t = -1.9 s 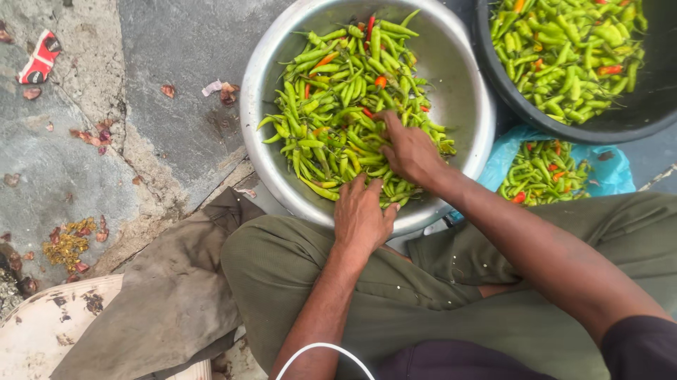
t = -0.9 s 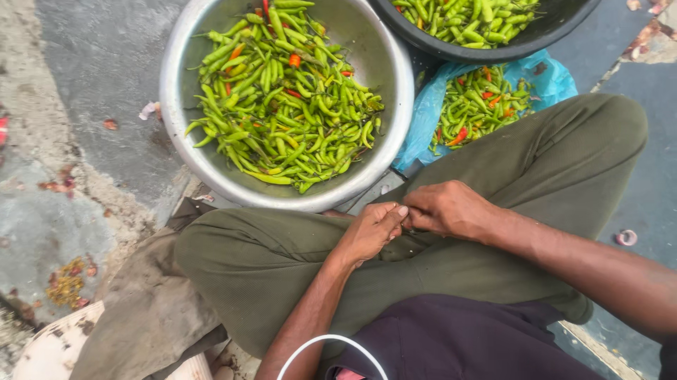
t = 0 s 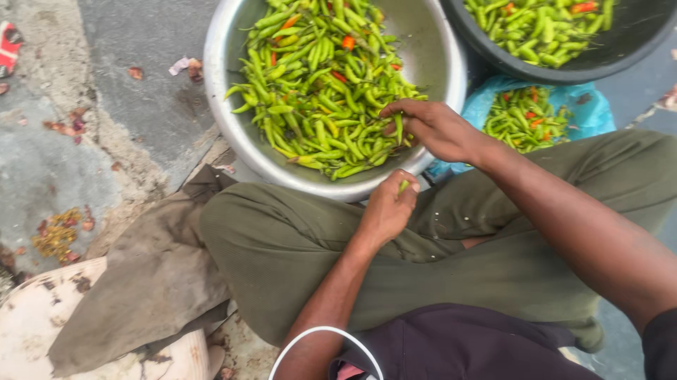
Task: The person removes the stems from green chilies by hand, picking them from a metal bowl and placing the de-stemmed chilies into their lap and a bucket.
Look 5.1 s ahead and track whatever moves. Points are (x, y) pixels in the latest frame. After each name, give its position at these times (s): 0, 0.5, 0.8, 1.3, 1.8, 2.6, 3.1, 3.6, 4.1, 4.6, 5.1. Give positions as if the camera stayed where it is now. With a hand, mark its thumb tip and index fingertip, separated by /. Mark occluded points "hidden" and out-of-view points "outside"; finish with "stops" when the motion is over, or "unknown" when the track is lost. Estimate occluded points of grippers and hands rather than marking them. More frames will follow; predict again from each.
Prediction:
bunch of green chilies: (403, 187) (413, 229) (417, 225) (422, 220) (400, 200) (421, 226) (424, 221) (422, 207) (420, 202) (412, 198) (420, 209)
green chili: (399, 127) (436, 214) (420, 223) hidden hidden hidden hidden hidden hidden hidden hidden
curved green chili: hidden hidden hidden hidden (441, 143) (423, 229) hidden hidden hidden hidden hidden
left hand: (415, 189)/(414, 189) (429, 198)/(437, 209) (431, 209)/(430, 222) (438, 223)/(436, 221) (412, 183)/(412, 181) (437, 212)/(437, 216) (444, 214)/(444, 214) (442, 211)/(441, 206) (433, 202)/(435, 199) (434, 201)/(431, 200) (436, 199)/(435, 204)
right hand: (407, 123)/(385, 115) (449, 215)/(439, 209) (438, 217)/(448, 210) (395, 159)/(402, 153) (431, 160)/(429, 152) (498, 150)/(506, 148) (377, 156)/(373, 144) (482, 95)/(503, 68) (395, 126)/(399, 127) (391, 141)/(394, 134) (447, 201)/(442, 195)

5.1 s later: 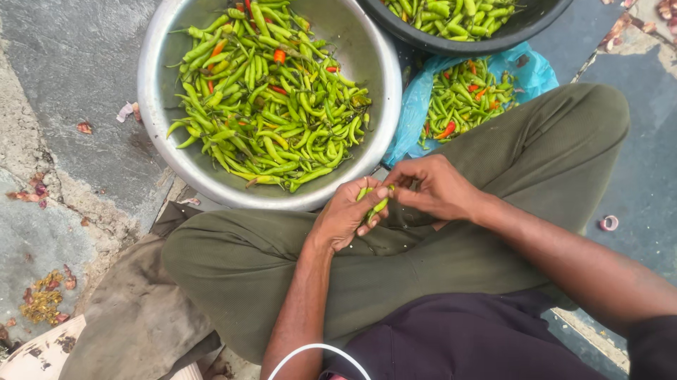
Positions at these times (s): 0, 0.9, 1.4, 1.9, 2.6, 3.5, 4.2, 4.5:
bunch of green chilies: (370, 203) (357, 199) (357, 219) (372, 208) (357, 198) (368, 210) (371, 215) (363, 212)
left hand: (382, 191)/(385, 196) (373, 186)/(374, 181) (364, 185)/(374, 194) (381, 194)/(384, 205) (372, 184)/(369, 187) (382, 198)/(384, 209) (393, 209)/(392, 205) (382, 199)/(386, 194)
right hand: (390, 191)/(386, 186) (311, 97)/(317, 83) (396, 193)/(390, 185) (438, 136)/(447, 133) (324, 116)/(325, 105) (394, 201)/(403, 192) (403, 204)/(400, 195) (447, 126)/(468, 123)

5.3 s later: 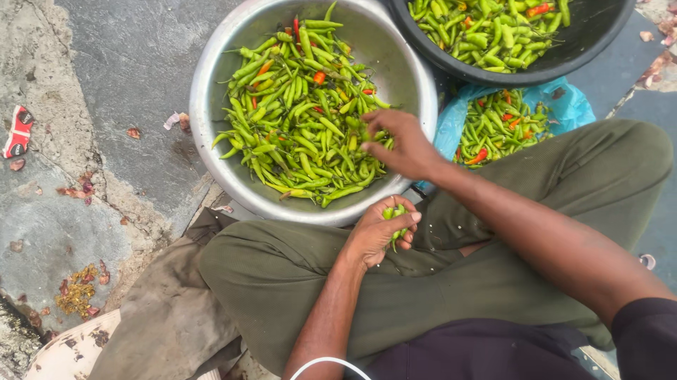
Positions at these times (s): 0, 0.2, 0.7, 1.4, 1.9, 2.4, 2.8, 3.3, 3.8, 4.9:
bunch of green chilies: (396, 223) (382, 215) (405, 232) (400, 226) (390, 219) (401, 235) (400, 234) (401, 236) (410, 251) (408, 238)
green chili: hidden hidden hidden hidden hidden (440, 224) (442, 220) (426, 236) (419, 261) hidden
left hand: (417, 215)/(413, 211) (402, 202)/(396, 200) (423, 230)/(422, 236) (406, 206)/(415, 203) (407, 206)/(404, 202) (419, 225)/(421, 232) (420, 227)/(418, 231) (413, 210)/(422, 217) (430, 240)/(428, 245) (422, 228)/(421, 234)
right hand: (369, 144)/(375, 134) (410, 149)/(408, 144) (439, 235)/(435, 230) (375, 141)/(386, 131) (408, 121)/(412, 120) (424, 241)/(425, 220) (435, 229)/(441, 224) (447, 230)/(429, 231) (486, 162)/(489, 155) (439, 228)/(432, 225)

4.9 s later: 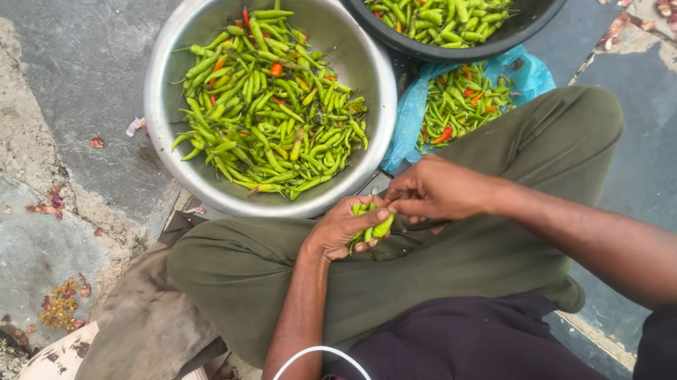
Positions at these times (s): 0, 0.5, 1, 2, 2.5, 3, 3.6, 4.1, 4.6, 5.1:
bunch of green chilies: (370, 223) (362, 216) (354, 217) (362, 220) (360, 219) (352, 216) (375, 229) (385, 234) (383, 227) (354, 213)
plump green chili: (383, 225) (376, 209) hidden hidden hidden hidden hidden hidden hidden hidden
long curved green chili: hidden hidden hidden hidden hidden hidden hidden hidden (352, 174) (390, 199)
left hand: (382, 211)/(383, 217) (370, 195)/(379, 198) (368, 203)/(367, 196) (382, 208)/(377, 214) (363, 203)/(380, 199) (365, 202)/(366, 194) (396, 224)/(390, 219) (403, 241)/(409, 230) (408, 235)/(404, 227) (372, 194)/(371, 191)
right hand: (398, 210)/(393, 207) (452, 146)/(457, 116) (374, 138)/(375, 133) (397, 179)/(396, 169) (325, 121)/(336, 114) (344, 133)/(347, 122) (414, 195)/(412, 187) (334, 184)/(330, 173) (358, 161)/(350, 169) (403, 195)/(387, 193)

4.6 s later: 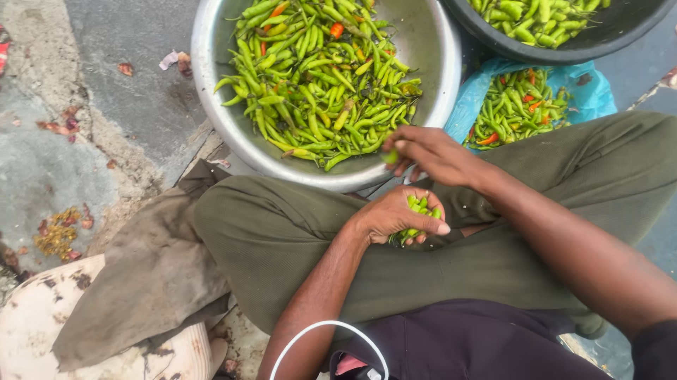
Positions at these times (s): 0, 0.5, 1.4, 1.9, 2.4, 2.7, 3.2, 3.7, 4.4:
bunch of green chilies: (417, 217) (387, 198) (403, 200) (401, 202) (412, 219) (413, 219) (408, 221) (402, 235) (375, 187)
long curved green chili: (392, 157) (433, 190) (429, 194) (454, 183) (435, 212) hidden hidden hidden hidden
left hand: (445, 231)/(438, 222) (412, 182)/(408, 179) (423, 201)/(420, 196) (425, 199)/(424, 189) (436, 223)/(437, 212) (436, 222)/(435, 214) (437, 223)/(435, 211) (433, 225)/(435, 217) (392, 163)/(390, 158)
right hand: (402, 144)/(390, 152) (448, 188)/(431, 184) (438, 217)/(440, 212) (469, 183)/(454, 172) (449, 217)/(442, 204) (515, 130)/(513, 115) (303, 139)/(318, 130) (297, 147)/(312, 137) (421, 143)/(412, 143)

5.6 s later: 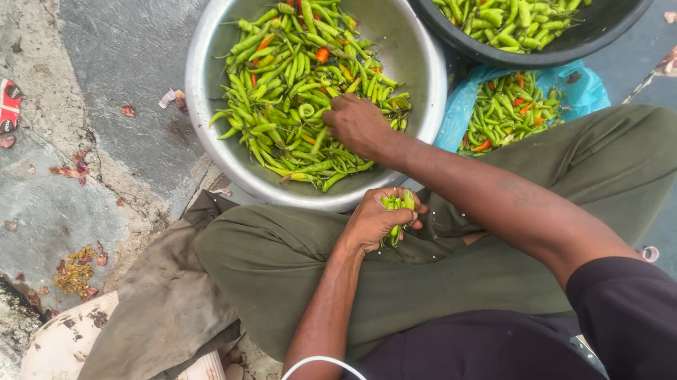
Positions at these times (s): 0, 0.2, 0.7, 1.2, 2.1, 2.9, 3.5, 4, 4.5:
bunch of green chilies: (396, 215) (388, 205) (401, 220) (401, 218) (409, 237) (397, 215) (386, 204) (402, 224) (404, 221)
green chili: hidden (357, 113) (416, 203) hidden hidden hidden hidden hidden hidden
thin green chili: hidden hidden hidden hidden hidden hidden (409, 97) (420, 208) hidden
left hand: (413, 213)/(418, 205) (404, 188)/(402, 186) (426, 217)/(424, 214) (423, 209)/(421, 205) (425, 247)/(430, 237) (417, 208)/(423, 193) (404, 190)/(403, 184) (423, 217)/(422, 213) (428, 223)/(426, 212)
right hand: (330, 134)/(332, 121) (374, 125)/(380, 110) (426, 215)/(441, 205) (403, 129)/(411, 118) (445, 233)/(439, 226) (443, 125)/(450, 103) (414, 101)/(407, 89) (436, 212)/(430, 203) (437, 128)/(437, 114)

